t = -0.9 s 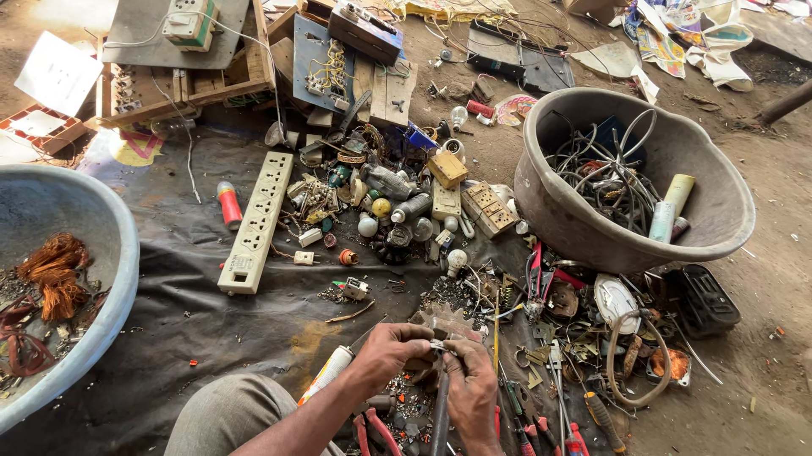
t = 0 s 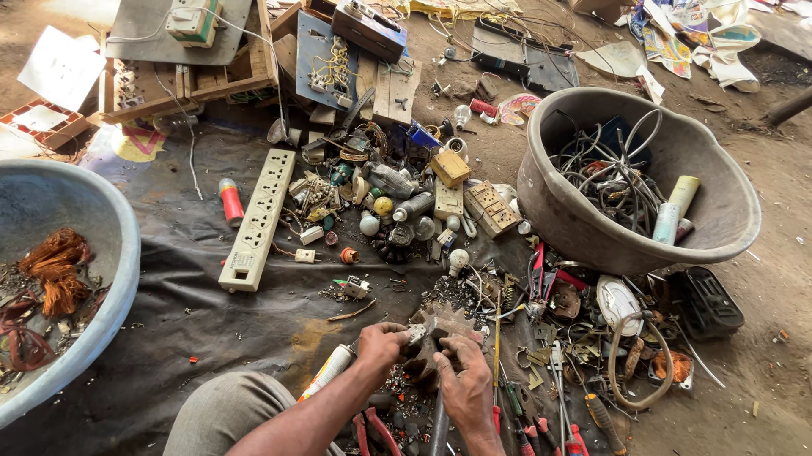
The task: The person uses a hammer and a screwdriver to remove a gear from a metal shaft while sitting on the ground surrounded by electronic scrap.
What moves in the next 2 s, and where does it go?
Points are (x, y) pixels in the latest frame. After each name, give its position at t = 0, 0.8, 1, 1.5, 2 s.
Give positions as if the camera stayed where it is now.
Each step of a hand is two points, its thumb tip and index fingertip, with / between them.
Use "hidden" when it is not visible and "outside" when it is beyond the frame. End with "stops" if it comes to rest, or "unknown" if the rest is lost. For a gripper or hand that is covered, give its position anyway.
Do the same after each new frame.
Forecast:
hammer: (445, 374) (459, 354) (464, 341) (465, 334) (450, 346)
left hand: (409, 336)/(408, 334) (407, 347)/(402, 330) (401, 352)/(392, 328) (381, 326)/(376, 308) (365, 308)/(362, 299)
right hand: (440, 355)/(442, 343) (452, 363)/(454, 360) (449, 373)/(473, 340) (456, 371)/(475, 338) (455, 383)/(471, 352)

